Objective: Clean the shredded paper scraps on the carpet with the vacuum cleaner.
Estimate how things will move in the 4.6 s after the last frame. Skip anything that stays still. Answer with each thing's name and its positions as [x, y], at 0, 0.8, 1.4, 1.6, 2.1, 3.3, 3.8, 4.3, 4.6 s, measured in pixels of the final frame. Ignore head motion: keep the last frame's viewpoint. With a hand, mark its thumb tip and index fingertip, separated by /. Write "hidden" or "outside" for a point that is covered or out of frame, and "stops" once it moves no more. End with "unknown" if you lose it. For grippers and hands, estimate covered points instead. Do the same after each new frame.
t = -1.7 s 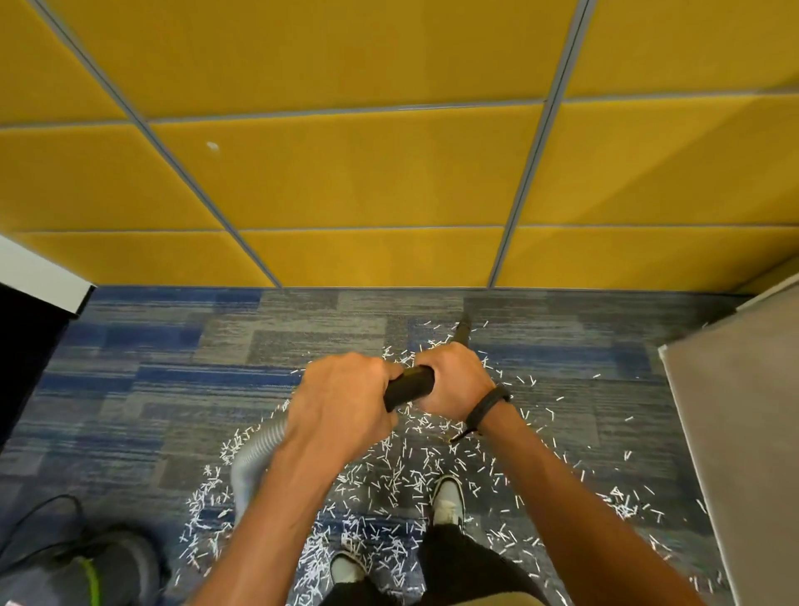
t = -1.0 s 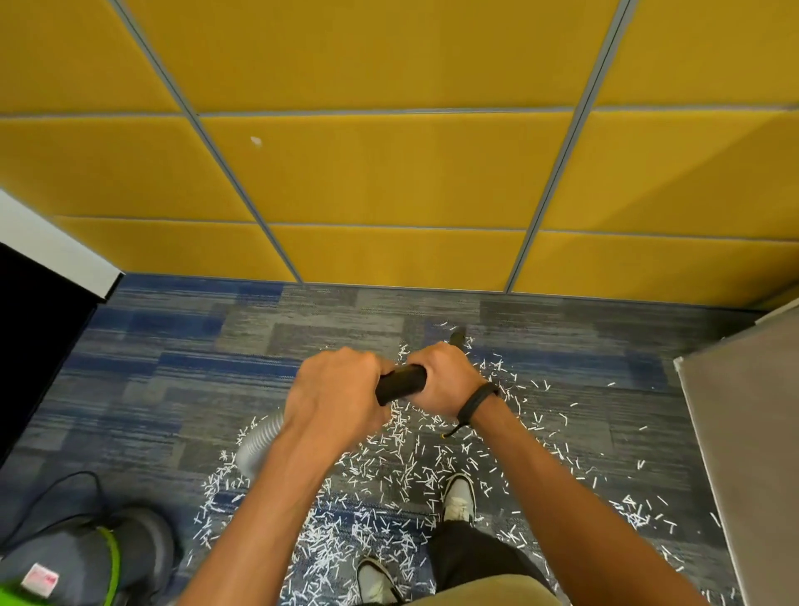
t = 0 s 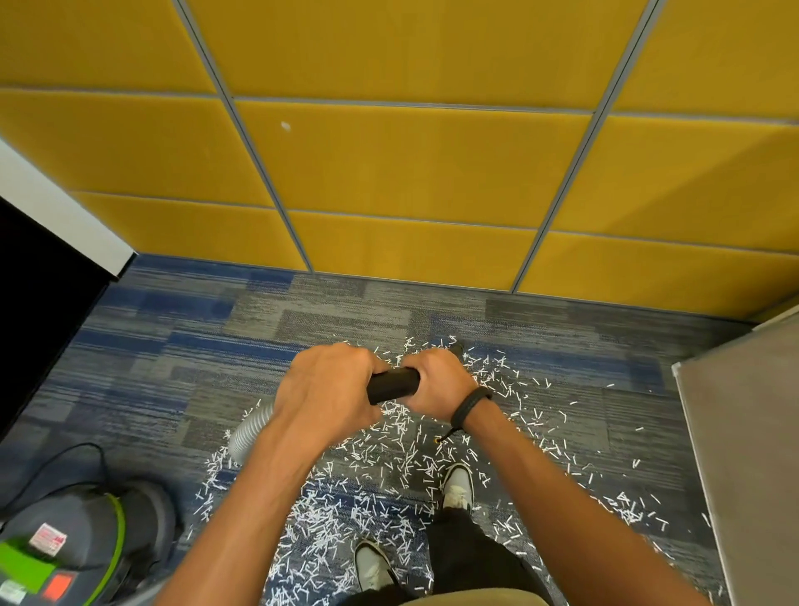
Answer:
black vacuum wand with grey hose: [393, 385] [363, 450] [406, 446] [447, 445] [484, 458] [303, 456] [274, 456] [264, 432] [284, 430]
left hand: [379, 397]/[393, 367] [339, 473]/[357, 439] [397, 465]/[402, 434] [435, 460]/[445, 433] [481, 481]/[499, 445] [281, 485]/[296, 441] [240, 481]/[256, 447] [234, 456]/[242, 433] [252, 447]/[262, 429]
right hand: [399, 392]/[406, 388] [373, 452]/[379, 446] [414, 449]/[419, 447] [447, 447]/[453, 445] [485, 460]/[497, 455] [316, 454]/[323, 450] [290, 455]/[292, 451] [274, 438]/[283, 430] [295, 433]/[303, 427]

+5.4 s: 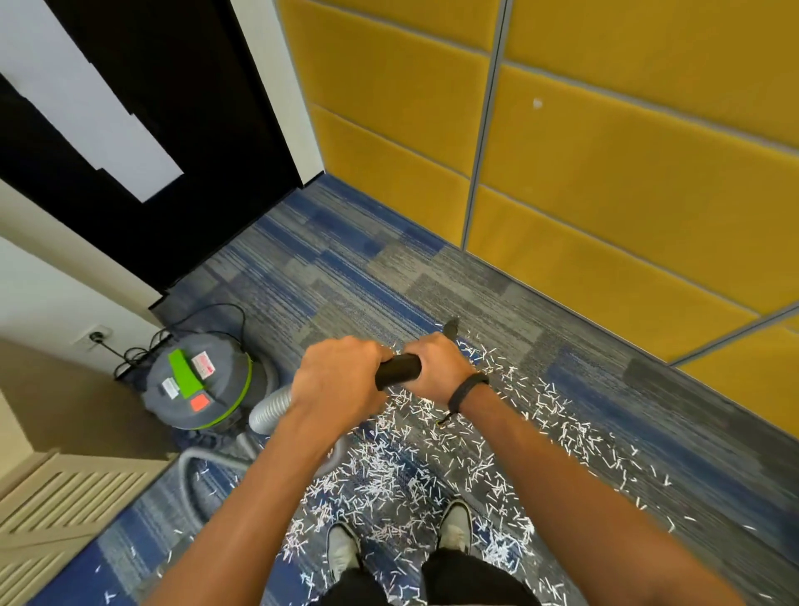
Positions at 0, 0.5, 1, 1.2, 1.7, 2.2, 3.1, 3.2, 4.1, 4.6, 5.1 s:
black vacuum wand with grey hose: [398, 369] [377, 364] [359, 368] [363, 374] [361, 392] [294, 402] [327, 420] [324, 419] [323, 444] [331, 448] [317, 445]
left hand: [381, 377]/[393, 357] [353, 369]/[369, 349] [332, 371]/[346, 356] [335, 377]/[348, 361] [338, 406]/[338, 382] [259, 413]/[264, 393] [295, 436]/[303, 412] [294, 435]/[299, 414] [296, 466]/[298, 448] [300, 470]/[309, 449] [287, 471]/[293, 450]
right hand: [398, 377]/[408, 374] [382, 371]/[387, 369] [365, 376]/[367, 371] [367, 384]/[374, 380] [371, 399]/[371, 396] [308, 408]/[313, 402] [343, 426]/[343, 422] [339, 423]/[336, 420] [333, 441]/[339, 439] [345, 448]/[349, 445] [331, 444]/[336, 445]

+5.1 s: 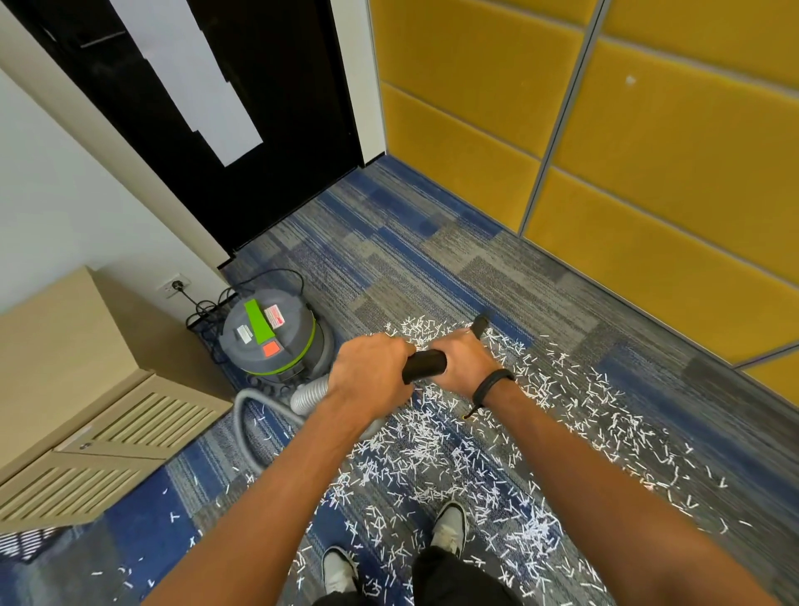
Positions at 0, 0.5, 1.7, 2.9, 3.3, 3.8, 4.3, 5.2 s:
black vacuum wand with grey hose: [424, 364] [399, 370] [248, 407] [136, 491] [149, 505] [149, 497] [145, 500] [200, 452]
left hand: [407, 375]/[411, 359] [373, 380]/[381, 363] [211, 425]/[216, 399] [69, 520]/[80, 492] [88, 554]/[92, 510] [86, 544]/[88, 505] [87, 541]/[87, 501] [147, 476]/[157, 453]
right hand: [429, 370]/[435, 370] [407, 377]/[410, 374] [267, 408]/[268, 405] [141, 494]/[167, 482] [169, 501]/[183, 496] [173, 490]/[182, 488] [153, 497]/[176, 488] [214, 452]/[224, 447]

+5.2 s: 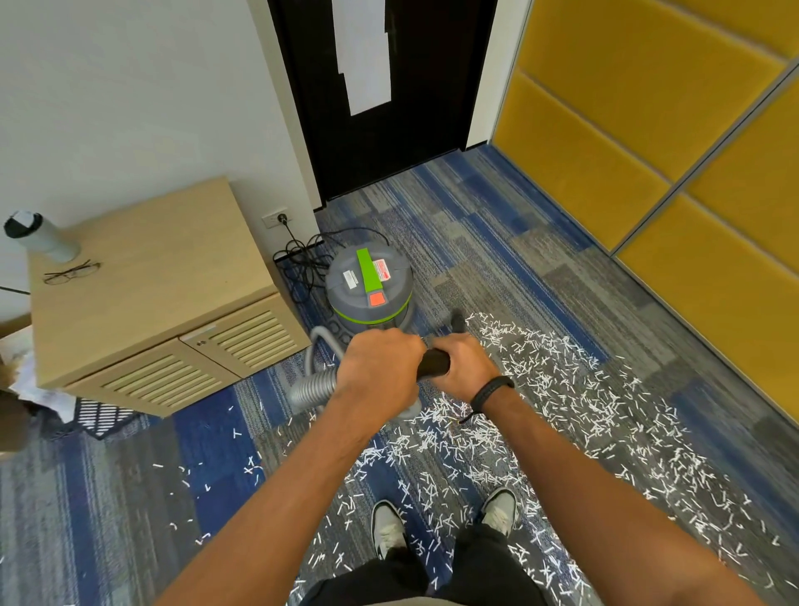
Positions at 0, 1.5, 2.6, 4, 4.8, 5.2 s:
black vacuum wand with grey hose: [433, 362] [482, 348] [462, 374] [514, 389] [545, 363] [583, 362]
left hand: [407, 369]/[412, 351] [465, 352]/[458, 335] [448, 388]/[437, 362] [498, 399]/[494, 374] [539, 369]/[536, 347] [582, 361]/[576, 345]
right hand: [427, 369]/[437, 367] [477, 362]/[482, 355] [460, 382]/[465, 377] [504, 397]/[511, 392] [535, 374]/[539, 367] [566, 370]/[573, 365]

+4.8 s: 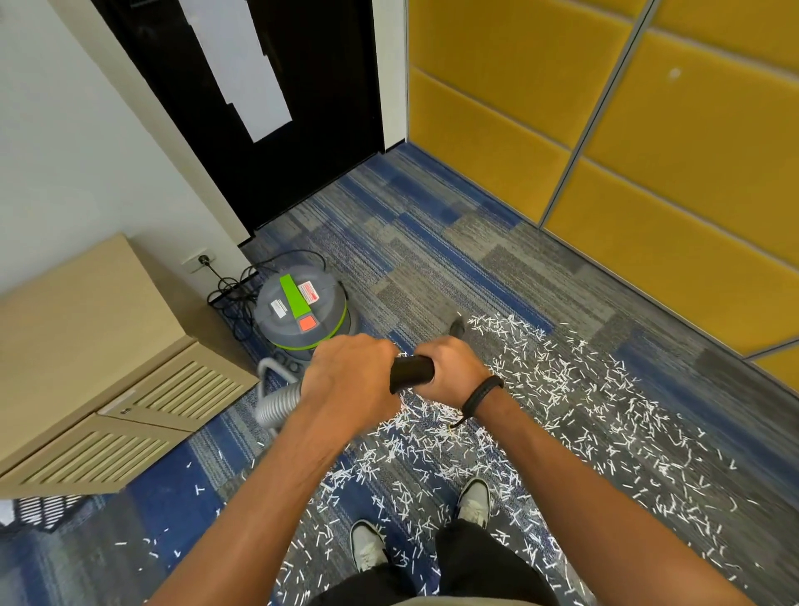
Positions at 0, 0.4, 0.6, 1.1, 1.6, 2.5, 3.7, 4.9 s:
black vacuum wand with grey hose: [412, 371] [453, 360] [456, 363] [460, 364] [496, 365] [535, 346] [539, 387] [574, 459]
left hand: [390, 384]/[388, 361] [436, 364]/[432, 348] [442, 370]/[437, 348] [448, 369]/[442, 349] [483, 368]/[479, 349] [530, 345]/[526, 330] [532, 386]/[526, 363] [560, 471]/[555, 445]
right hand: [417, 380]/[419, 373] [449, 368]/[454, 363] [450, 372]/[458, 365] [454, 372]/[462, 366] [486, 374]/[495, 368] [522, 358]/[534, 351] [526, 394]/[538, 390] [557, 457]/[567, 451]

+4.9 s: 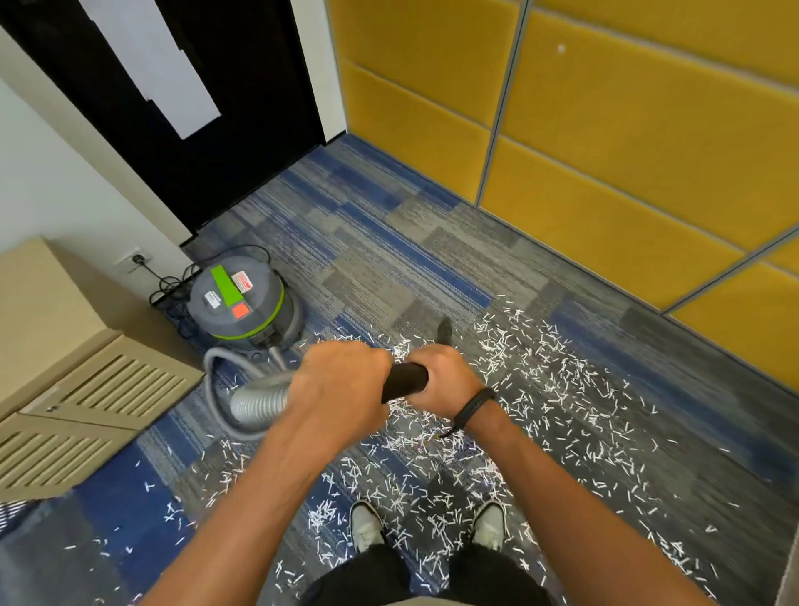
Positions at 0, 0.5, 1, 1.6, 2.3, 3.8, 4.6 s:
black vacuum wand with grey hose: [406, 380] [487, 405] [521, 392] [550, 392] [576, 387] [605, 367] [657, 408]
left hand: [376, 385]/[380, 366] [472, 412]/[469, 392] [504, 397]/[502, 382] [539, 399]/[538, 376] [575, 392]/[564, 372] [605, 370]/[598, 351] [659, 414]/[649, 398]
right hand: [406, 385]/[408, 377] [482, 410]/[492, 405] [508, 397]/[519, 393] [538, 399]/[548, 395] [563, 392]/[567, 388] [589, 376]/[600, 373] [631, 413]/[636, 408]

